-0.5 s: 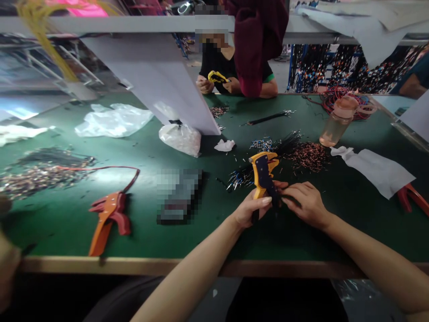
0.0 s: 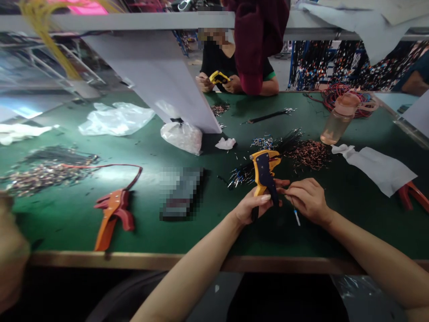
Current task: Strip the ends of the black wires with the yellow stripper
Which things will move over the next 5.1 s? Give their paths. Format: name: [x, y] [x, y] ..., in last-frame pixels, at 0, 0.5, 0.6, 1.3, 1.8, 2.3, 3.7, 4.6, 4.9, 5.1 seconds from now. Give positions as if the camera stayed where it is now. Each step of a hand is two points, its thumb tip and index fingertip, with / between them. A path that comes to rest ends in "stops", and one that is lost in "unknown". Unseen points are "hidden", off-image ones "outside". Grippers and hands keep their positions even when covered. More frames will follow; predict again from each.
yellow and navy wire stripper: [265, 174] [270, 178] [272, 178] [275, 181] [273, 179] [271, 179] [275, 185] [276, 188] [276, 188] [272, 185]
black wire with blue terminal: [291, 202] [317, 188] [318, 189] [309, 205] [310, 206] [311, 207] [319, 174] stops
left hand: [271, 199]/[282, 184] [271, 202]/[285, 185] [271, 201]/[287, 186] [274, 204]/[287, 193] [274, 201]/[285, 192] [277, 200]/[280, 198] [273, 210]/[287, 202] [281, 214]/[280, 212] [281, 215]/[283, 211] [275, 215]/[286, 205]
right hand: [287, 194]/[283, 196] [302, 179]/[299, 181] [303, 178]/[300, 181] [295, 189]/[292, 194] [294, 191]/[291, 194] [294, 192]/[293, 193] [301, 173]/[302, 176] [300, 174]/[302, 179] stops

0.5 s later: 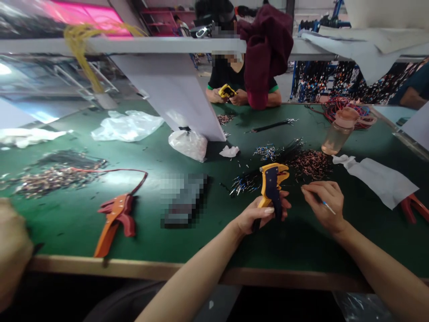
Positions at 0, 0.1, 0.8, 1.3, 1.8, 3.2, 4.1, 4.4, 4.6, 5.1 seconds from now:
yellow and navy wire stripper: [272, 187] [274, 187] [277, 190] [275, 188] [273, 188] [277, 194] stops
black wire with blue terminal: [318, 198] [319, 199] [311, 215] [311, 216] [313, 217] [320, 184] stops
left hand: [273, 212]/[287, 194] [273, 211]/[288, 196] [276, 213]/[289, 202] [276, 211]/[286, 202] [279, 210]/[282, 207] [275, 219]/[288, 211] [283, 224]/[282, 222] [283, 225]/[285, 221] [277, 225]/[288, 215] [278, 228]/[286, 218]
right hand: [303, 188]/[300, 191] [305, 188]/[302, 191] [297, 199]/[294, 204] [296, 201]/[293, 203] [296, 201]/[295, 203] [303, 183]/[303, 186] stops

